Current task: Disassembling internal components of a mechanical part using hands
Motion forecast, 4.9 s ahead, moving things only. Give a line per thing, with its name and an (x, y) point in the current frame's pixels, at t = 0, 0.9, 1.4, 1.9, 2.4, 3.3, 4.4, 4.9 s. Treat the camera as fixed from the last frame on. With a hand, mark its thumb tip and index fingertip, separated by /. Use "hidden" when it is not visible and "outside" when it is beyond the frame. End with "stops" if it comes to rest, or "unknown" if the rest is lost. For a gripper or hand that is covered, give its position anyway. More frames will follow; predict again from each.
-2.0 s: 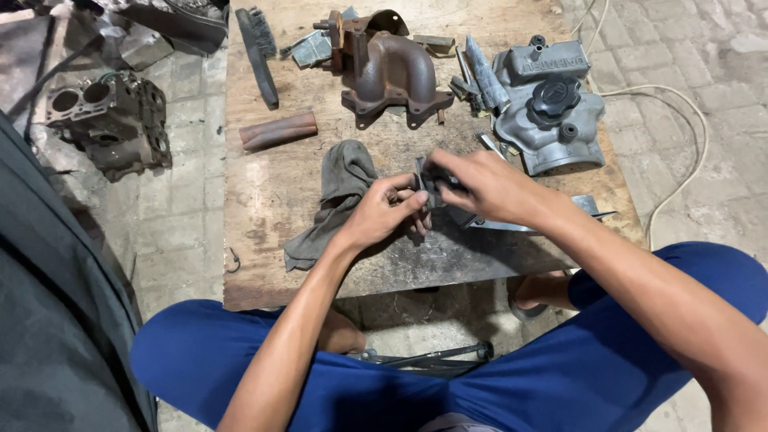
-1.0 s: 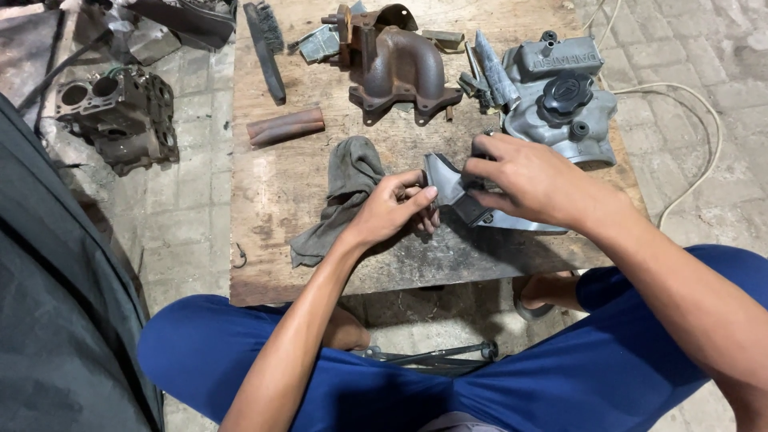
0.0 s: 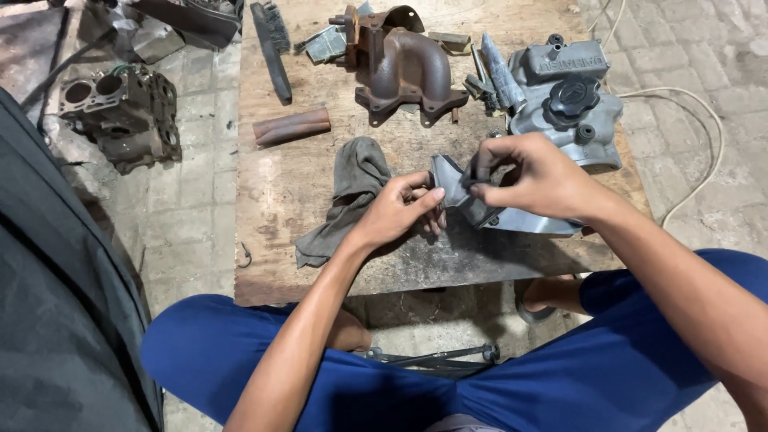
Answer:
small dark piece of sandpaper: (473, 178) (470, 180) (475, 173) (467, 193) (464, 189) (457, 182) (458, 181) (454, 188)
right hand: (480, 192)/(482, 187) (482, 191)/(470, 176) (478, 181)/(464, 172) (470, 205)/(470, 193) (462, 206)/(469, 187) (457, 202)/(463, 183) (461, 201)/(455, 183) (465, 208)/(456, 187)

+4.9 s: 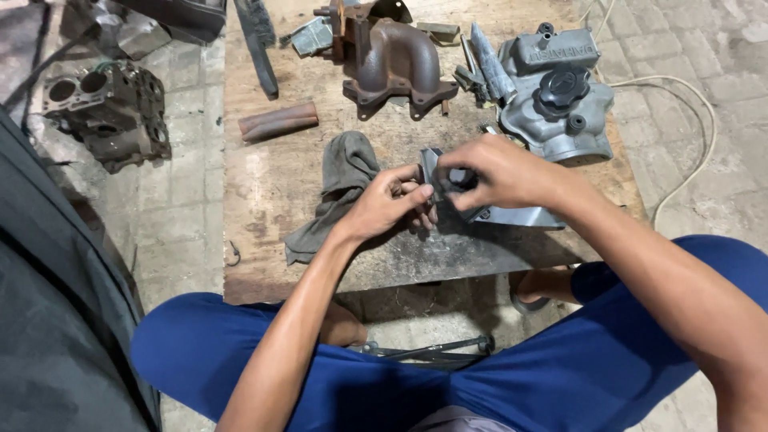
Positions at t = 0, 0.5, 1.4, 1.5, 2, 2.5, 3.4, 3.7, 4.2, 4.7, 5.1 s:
grey sheet-metal bracket: (485, 214) (482, 213) (482, 214) (483, 215) (482, 213) (485, 214) (481, 215) (483, 215) (485, 206) (482, 218) (434, 172)
small dark piece of sandpaper: (444, 181) (439, 170) (440, 183) (439, 182) (439, 168) (436, 177) (436, 173) (436, 179) (470, 123) (449, 185) (450, 191)
right hand: (455, 201)/(446, 181) (439, 192)/(441, 170) (449, 205)/(445, 190) (446, 200)/(446, 185) (439, 188)/(436, 169) (447, 197)/(443, 185) (442, 193)/(436, 172) (443, 196)/(432, 178) (461, 137)/(456, 109) (462, 195)/(457, 177) (451, 211)/(451, 191)

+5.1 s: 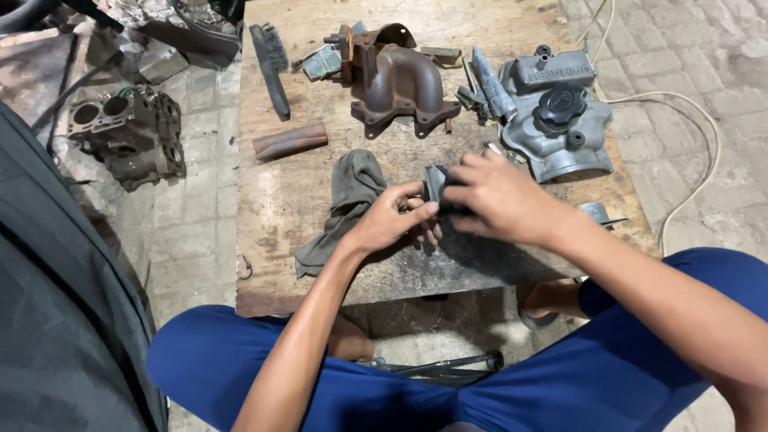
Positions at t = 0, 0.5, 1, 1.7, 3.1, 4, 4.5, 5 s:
grey sheet-metal bracket: (437, 184) (481, 228) (481, 231) (483, 229) (474, 227) (486, 229) (429, 178) (477, 227)
small dark piece of sandpaper: (454, 202) (441, 188) (441, 193) (440, 190) (437, 184) (443, 189) (444, 196) (438, 186)
right hand: (455, 221)/(454, 202) (443, 202)/(442, 186) (449, 214)/(447, 189) (449, 208)/(442, 186) (440, 203)/(437, 179) (452, 205)/(447, 189) (450, 207)/(442, 188) (441, 203)/(435, 177)

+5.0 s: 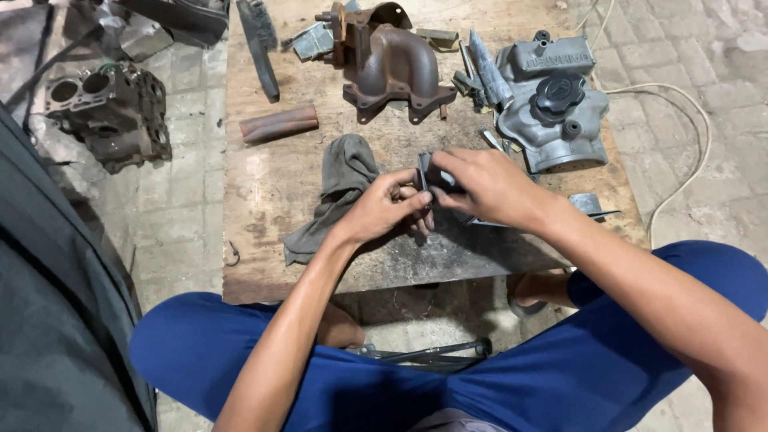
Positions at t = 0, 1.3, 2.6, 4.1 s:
grey sheet-metal bracket: (476, 221) (481, 222) (485, 222) (491, 211)
small dark piece of sandpaper: (437, 178) (438, 181) (438, 182) (506, 108)
right hand: (440, 195)/(434, 169) (444, 198)/(436, 176) (444, 194)/(433, 180) (501, 133)/(514, 124)

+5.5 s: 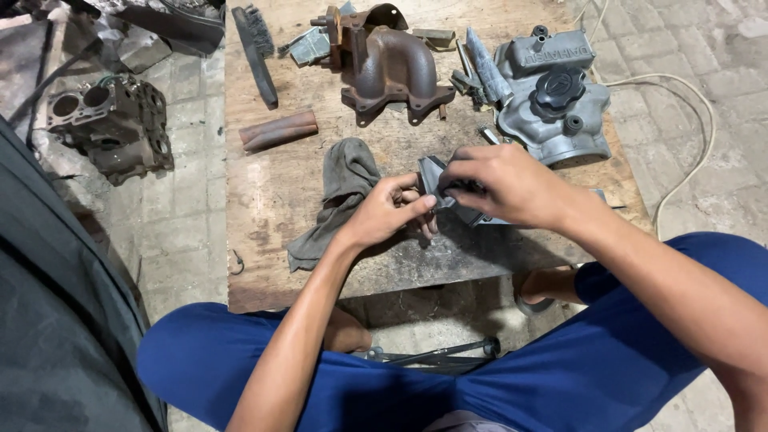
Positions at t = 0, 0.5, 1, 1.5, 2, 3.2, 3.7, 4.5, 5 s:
grey sheet-metal bracket: (482, 220) (427, 176) (428, 178) (425, 174) (426, 175) (473, 223) (426, 175) (475, 226) (481, 224)
small dark piece of sandpaper: (452, 186) (445, 193) (445, 193) (443, 191) (440, 185) (437, 178) (440, 192) stops
right hand: (456, 195)/(456, 186) (446, 210)/(449, 188) (450, 213)/(449, 197) (447, 210)/(449, 192) (442, 202)/(443, 181) (440, 192)/(439, 170) (448, 204)/(444, 188) stops

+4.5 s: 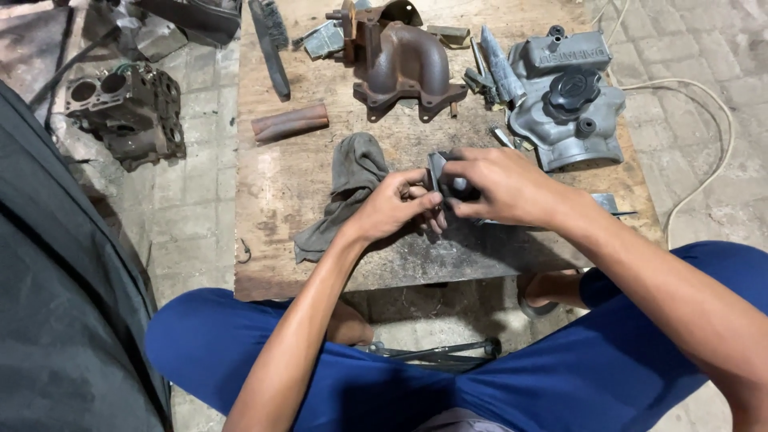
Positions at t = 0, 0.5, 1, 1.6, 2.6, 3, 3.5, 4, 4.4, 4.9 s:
right hand: (457, 204)/(455, 181) (461, 199)/(457, 178) (463, 200)/(458, 177) (463, 198)/(455, 180) (455, 186)/(452, 172) (455, 187)/(451, 171) (454, 189)/(453, 172) (461, 205)/(454, 179) (462, 202)/(455, 178) (456, 197)/(453, 172)

